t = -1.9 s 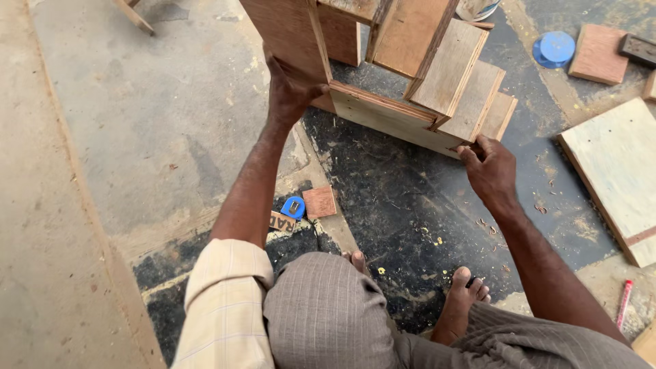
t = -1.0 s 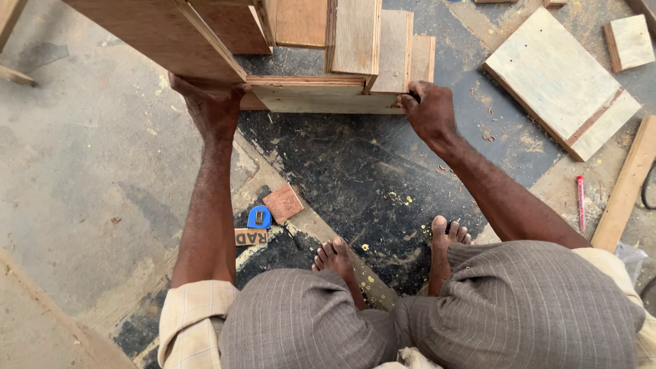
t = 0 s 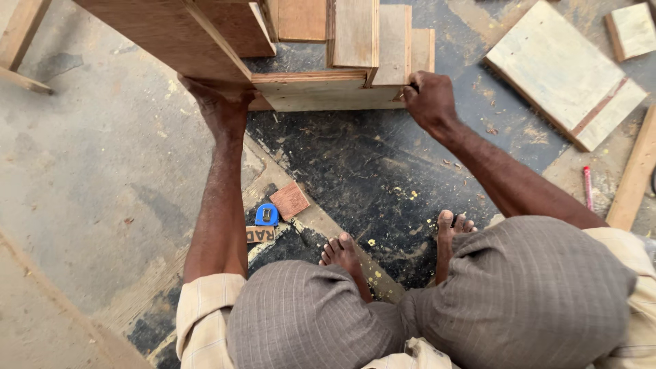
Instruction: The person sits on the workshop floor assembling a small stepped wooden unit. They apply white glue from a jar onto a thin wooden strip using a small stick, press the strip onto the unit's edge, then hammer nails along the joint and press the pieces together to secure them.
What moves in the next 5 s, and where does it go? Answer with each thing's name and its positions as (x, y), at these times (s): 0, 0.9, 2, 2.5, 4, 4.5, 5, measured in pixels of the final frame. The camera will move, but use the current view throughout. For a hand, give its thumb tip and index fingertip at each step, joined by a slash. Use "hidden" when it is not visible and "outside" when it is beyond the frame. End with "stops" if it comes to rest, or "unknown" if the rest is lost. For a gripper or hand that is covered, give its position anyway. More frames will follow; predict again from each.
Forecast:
step-cut plywood side panel: (324, 93) (334, 93) (332, 92) (332, 94) (343, 149) (341, 156) (341, 156)
left hand: (259, 89)/(174, 67) (269, 90)/(189, 66) (264, 86)/(184, 65) (262, 86)/(188, 65) (336, 166)/(331, 152) (339, 176)/(333, 159) (337, 177)/(333, 161)
right hand: (407, 86)/(407, 92) (416, 86)/(408, 83) (420, 81)/(407, 84) (417, 87)/(410, 79) outside unknown

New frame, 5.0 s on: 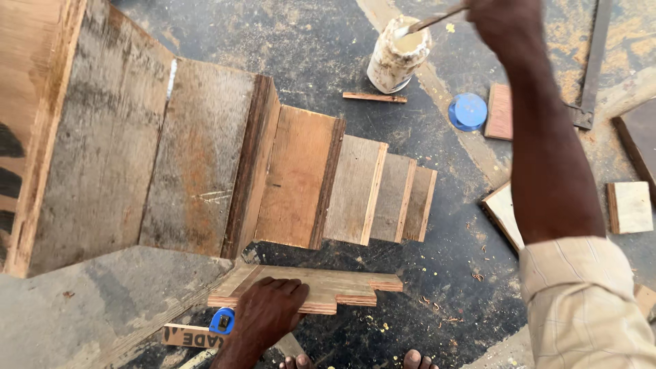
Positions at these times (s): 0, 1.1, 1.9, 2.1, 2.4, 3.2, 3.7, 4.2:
step-cut plywood side panel: (309, 289) (355, 296) (352, 296) (354, 296) (354, 296) (354, 293) (333, 293) (331, 295)
thin wooden glue stick: hidden (414, 314) (416, 315) (413, 314) (420, 309) (416, 306) (390, 293) (391, 291)
left hand: (299, 316)/(298, 294) (357, 310)/(342, 294) (356, 308)/(339, 295) (358, 309)/(341, 294) (359, 307)/(341, 294) (359, 306)/(338, 296) (325, 308)/(309, 301) (323, 311)/(311, 297)

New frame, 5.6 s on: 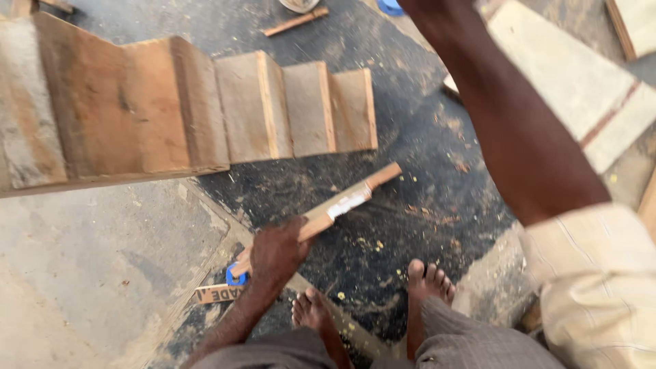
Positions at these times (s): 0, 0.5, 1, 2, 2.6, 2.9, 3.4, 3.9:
thin wooden glue stick: hidden hidden (486, 46) (395, 198) (402, 196) (392, 198) (440, 180) (434, 182)
left hand: (310, 239)/(304, 221) (322, 245)/(311, 225) (311, 238)/(306, 218) (314, 224)/(299, 217) (313, 225)/(299, 218) (312, 225)/(300, 220) (296, 235)/(289, 218) (289, 242)/(279, 222)

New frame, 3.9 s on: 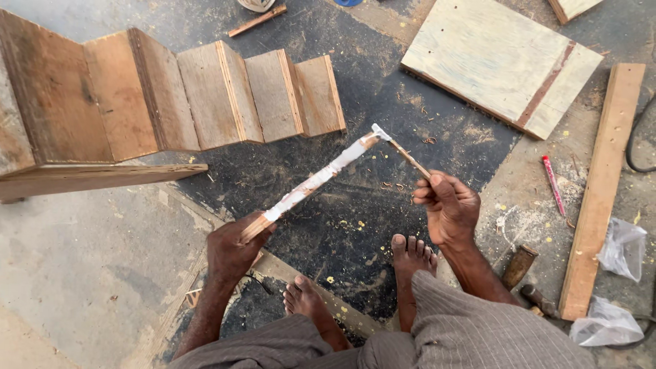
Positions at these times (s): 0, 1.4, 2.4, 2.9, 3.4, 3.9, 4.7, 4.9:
step-cut plywood side panel: (294, 199) (297, 193) (311, 181) (310, 183) (255, 247) (255, 225) (270, 192) (292, 170)
thin wooden glue stick: (404, 154) (396, 160) (418, 144) (380, 10) outside outside outside (405, 69)
left hand: (272, 228)/(260, 211) (293, 209)/(287, 200) (306, 194)/(294, 186) (281, 212)/(281, 200) (214, 275)/(209, 266) (218, 260)/(202, 232) (254, 224)/(245, 206) (273, 209)/(261, 183)
right hand: (434, 180)/(428, 174) (429, 189)/(422, 184) (435, 180)/(436, 177) (437, 11)/(432, 36) outside outside outside (504, 60)/(489, 67)

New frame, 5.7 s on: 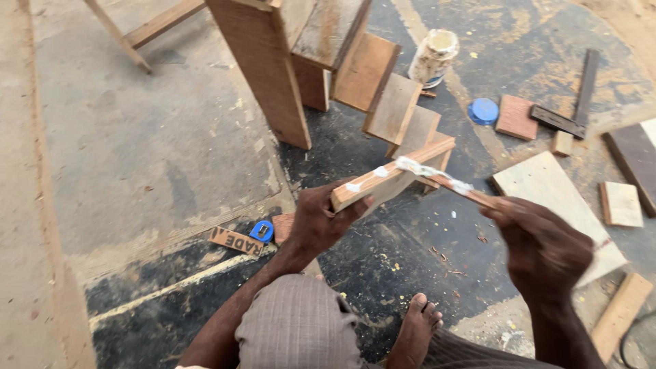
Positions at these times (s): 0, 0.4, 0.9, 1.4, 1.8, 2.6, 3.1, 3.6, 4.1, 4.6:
step-cut plywood side panel: (390, 181) (386, 185) (385, 177) (380, 179) (373, 184) (292, 174) (324, 199) (351, 183) (345, 160) (346, 155)
thin wooden glue stick: (449, 182) (471, 166) (430, 181) (408, 195) (451, 160) (438, 58) hidden hidden hidden hidden
left hand: (370, 200)/(366, 181) (366, 204)/(362, 184) (366, 197)/(362, 175) (362, 201)/(356, 181) (355, 201)/(350, 185) (275, 158)/(286, 149) (256, 195)/(284, 176) (297, 194)/(290, 193) (304, 125)/(308, 118) (301, 131)/(297, 138)
right hand: (495, 212)/(498, 206) (509, 202)/(516, 192) (444, 234)/(445, 227) (457, 236)/(450, 233) (477, 199)/(484, 192) (454, 51)/(445, 63) (402, 216)/(400, 158) (379, 190)/(381, 185) (362, 166)/(363, 160) (364, 159)/(363, 155)

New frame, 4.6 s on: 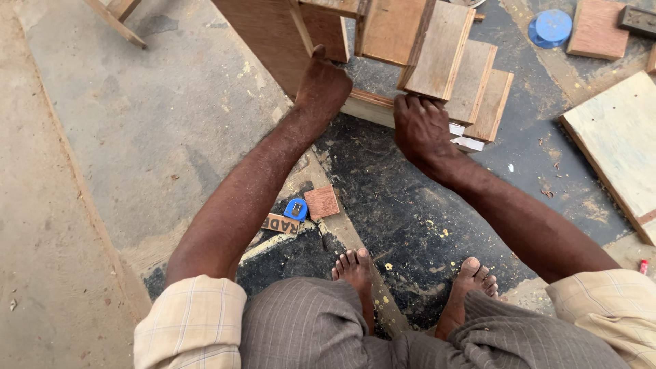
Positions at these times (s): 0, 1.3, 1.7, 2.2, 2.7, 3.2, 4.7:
step-cut plywood side panel: (384, 111) (394, 119) (407, 117) (398, 118) (396, 114) (396, 111) (389, 113)
stepped wooden unit: (381, 31) (381, 31) (381, 31) (381, 31) (385, 13) (384, 14) (380, 32)
left hand: (329, 87)/(326, 97) (339, 88)/(337, 88) (347, 84)/(348, 80) (395, 124)/(391, 102) (395, 115)/(392, 103) (393, 115)/(389, 103) (439, 110)/(420, 105)
right hand: (407, 114)/(405, 108) (448, 145)/(461, 122) (462, 82)/(484, 44) (517, 74)/(524, 55) (463, 28)/(465, 44) (476, 16)/(474, 36) (461, 121)/(466, 109)

